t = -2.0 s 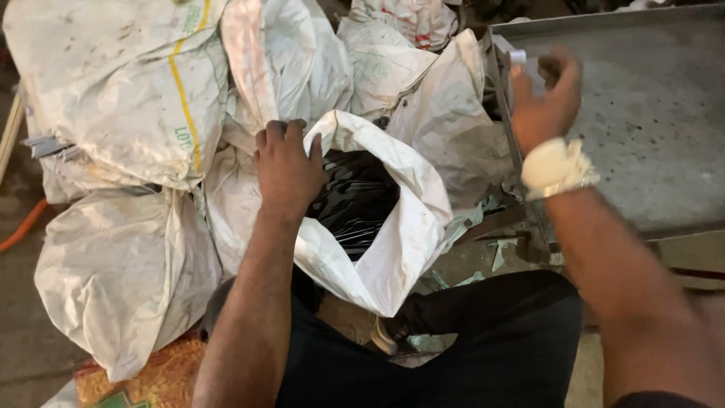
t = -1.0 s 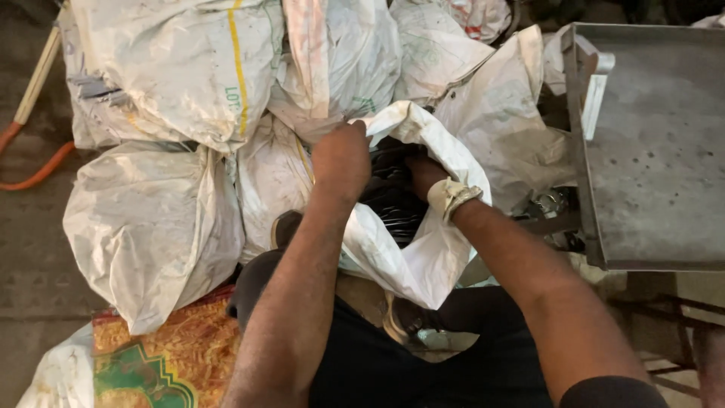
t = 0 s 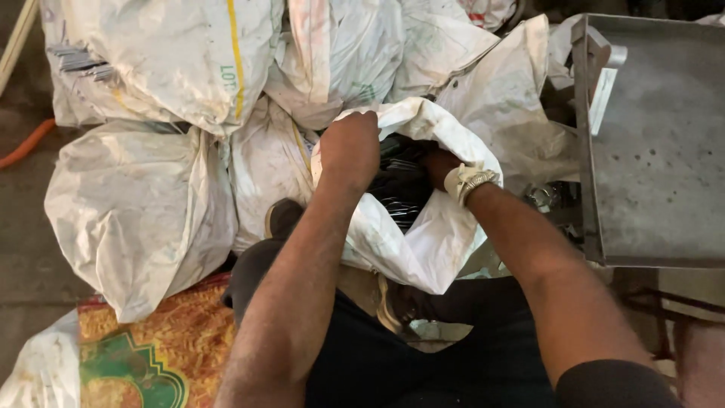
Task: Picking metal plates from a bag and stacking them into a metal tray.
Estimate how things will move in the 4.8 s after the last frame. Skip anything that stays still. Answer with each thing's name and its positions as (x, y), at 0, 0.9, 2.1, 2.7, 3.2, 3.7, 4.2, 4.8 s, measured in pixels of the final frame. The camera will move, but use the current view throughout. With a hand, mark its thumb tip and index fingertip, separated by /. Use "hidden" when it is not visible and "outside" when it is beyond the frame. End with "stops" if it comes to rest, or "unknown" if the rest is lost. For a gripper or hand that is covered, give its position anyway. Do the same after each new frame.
bunch of metal plates: hidden (450, 212) (596, 192) (608, 111) (589, 94) (617, 80) stops
left hand: (378, 130)/(369, 130) (435, 229)/(420, 213) (486, 220)/(475, 166) (393, 131)/(364, 107) (395, 136)/(368, 117) (389, 131)/(367, 115) (371, 122)/(360, 123) (368, 120)/(359, 120)
right hand: (430, 169)/(424, 167) (476, 217)/(463, 195) (609, 180)/(613, 154) (620, 89)/(614, 70) (603, 75)/(596, 55) (582, 89)/(632, 64) (406, 227)/(401, 221) (416, 142)/(418, 134)

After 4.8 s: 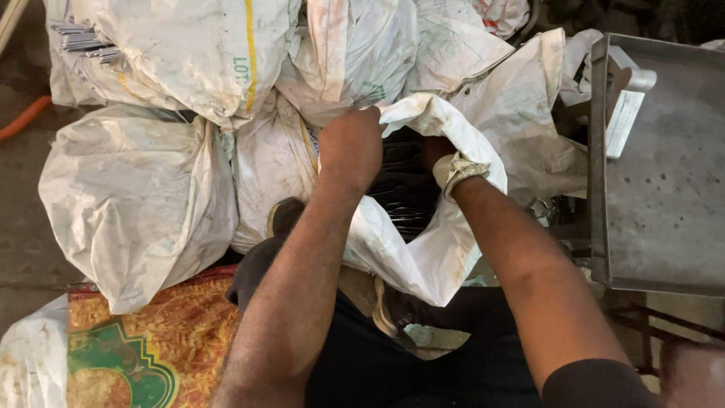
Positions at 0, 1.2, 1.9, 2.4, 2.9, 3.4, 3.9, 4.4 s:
bunch of metal plates: hidden hidden (456, 161) (519, 175) (597, 191) (670, 165) (632, 114) (632, 111)
left hand: (383, 124)/(373, 124) (377, 121)/(366, 121) (447, 146)/(441, 126) (504, 202)/(483, 197) (564, 227)/(551, 212) (459, 138)/(453, 122) (410, 123)/(385, 114) (408, 121)/(383, 113)
right hand: (421, 145)/(423, 137) (389, 175)/(366, 165) (456, 160)/(455, 143) (519, 178)/(519, 153) (606, 209)/(613, 173) (692, 159)/(688, 140) (651, 91)/(642, 76) (649, 102)/(638, 97)

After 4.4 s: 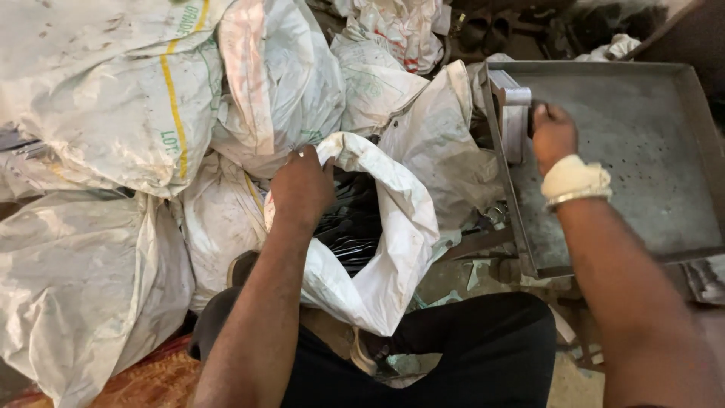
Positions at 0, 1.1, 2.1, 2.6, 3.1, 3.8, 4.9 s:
open white woven sack: (359, 230) (363, 225) (371, 214) (369, 215) (369, 215) (369, 215) (370, 232)
bunch of metal plates: (526, 118) (513, 110) hidden hidden hidden hidden hidden
bunch of metal plates: hidden hidden (361, 169) (445, 256) (526, 239) (545, 227) (546, 137)
left hand: (331, 161)/(309, 158) (324, 153)/(318, 158) (328, 148)/(322, 153) (443, 291)/(439, 252) (535, 246)/(529, 234) (529, 247)/(525, 243) (354, 152)/(347, 148)
right hand: (537, 108)/(530, 105) (357, 192)/(351, 178) (373, 185)/(370, 177) (482, 256)/(459, 238) (567, 235)/(543, 219) (540, 239)/(551, 207) (556, 128)/(557, 108)

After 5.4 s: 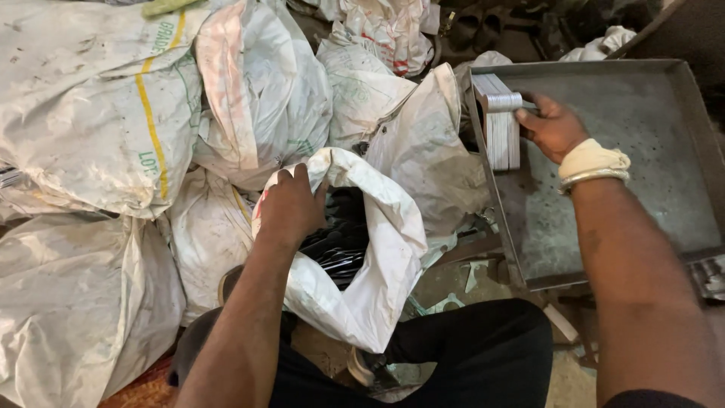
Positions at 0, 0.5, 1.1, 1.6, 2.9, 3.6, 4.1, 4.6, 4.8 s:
bunch of metal plates: hidden hidden hidden hidden (410, 275) (449, 253) (528, 265) (563, 176) (552, 163)
left hand: (327, 187)/(301, 174) (322, 181)/(301, 173) (316, 172)/(304, 173) (309, 165)/(304, 169) (426, 303)/(407, 278) (442, 273)/(431, 261) (461, 298)/(443, 242) (397, 211)/(393, 198) (393, 209)/(389, 201)
right hand: (520, 112)/(513, 97) (522, 113)/(520, 110) (413, 202)/(410, 187) (337, 181)/(340, 178) (436, 277)/(420, 259) (469, 259)/(467, 229) (530, 254)/(533, 231) (568, 172)/(568, 152) (557, 151)/(555, 132)

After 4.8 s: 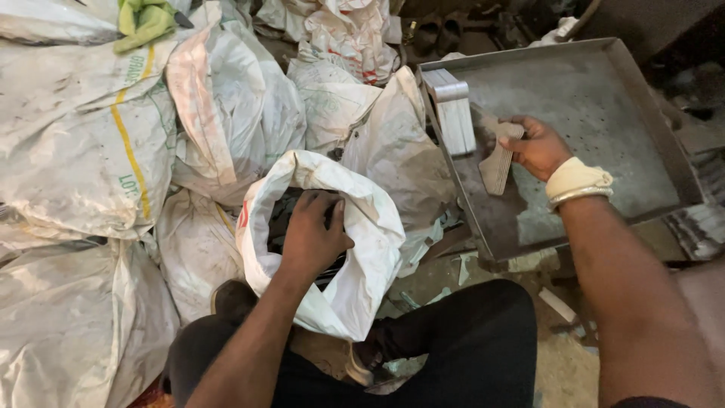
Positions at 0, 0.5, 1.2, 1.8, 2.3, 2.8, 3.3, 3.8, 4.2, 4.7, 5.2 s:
open white woven sack: (323, 241) (323, 241) (323, 241) (311, 246) (321, 236) (312, 237) (304, 232) (302, 236) (307, 238) (314, 240) (316, 249)
bunch of metal plates: (500, 150) (475, 112) (474, 116) (474, 106) (465, 103) hidden hidden hidden hidden hidden hidden
bunch of metal plates: hidden hidden hidden hidden hidden hidden hidden hidden hidden (310, 186) (323, 205)
left hand: (343, 207)/(340, 200) (342, 206)/(337, 199) (338, 203)/(333, 196) (250, 164)/(244, 162) (271, 188)/(260, 191) (251, 190)/(246, 194) (248, 187)/(243, 194) (249, 189)/(244, 194) (254, 189)/(250, 193) (259, 187)/(251, 192) (270, 189)/(265, 194)
right hand: (503, 138)/(500, 121) (472, 104)/(466, 89) (479, 95)/(474, 94) (483, 83)/(480, 93) (334, 246)/(324, 234) (275, 200)/(284, 181) (314, 216)/(310, 203) (296, 203)/(292, 186) (249, 200)/(262, 201) (302, 194)/(307, 175) (321, 219)/(330, 204)

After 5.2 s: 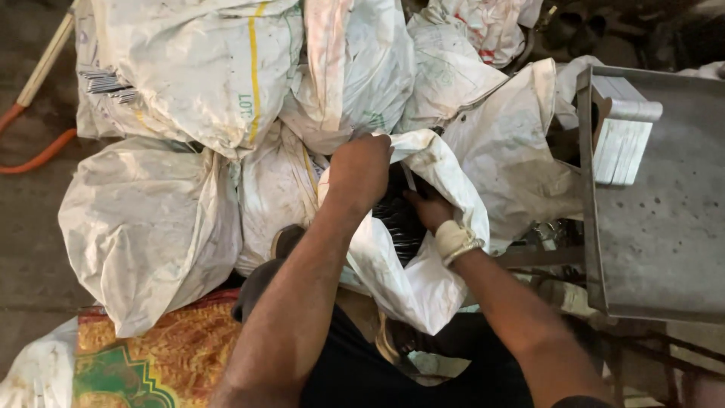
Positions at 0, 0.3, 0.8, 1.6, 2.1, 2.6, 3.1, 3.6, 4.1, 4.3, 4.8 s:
open white woven sack: (410, 227) (408, 230) (414, 221) (404, 223) (443, 233) (443, 233) (443, 233) (443, 233) (443, 233) (443, 233) (421, 226)
bunch of metal plates: (410, 181) (413, 187) (408, 174) (443, 237) (521, 304) (553, 339) (700, 224) (647, 137) (638, 141) (641, 140) (665, 132)
left hand: (391, 153)/(383, 156) (393, 155)/(386, 158) (390, 156)/(381, 158) (420, 160)/(406, 149) (491, 288)/(509, 258) (527, 318)/(541, 308) (487, 224)/(480, 184) (414, 200)/(402, 158) (415, 194)/(409, 151) (411, 184)/(400, 146) (403, 160)/(376, 134)
right hand: (405, 195)/(415, 181) (408, 201)/(419, 187) (401, 185)/(412, 173) (448, 274)/(436, 268) (530, 357)/(501, 337) (556, 351)/(548, 329) outside/(711, 224) (664, 122)/(662, 126) (663, 121)/(649, 116) (658, 127)/(646, 124) (676, 128)/(674, 128)

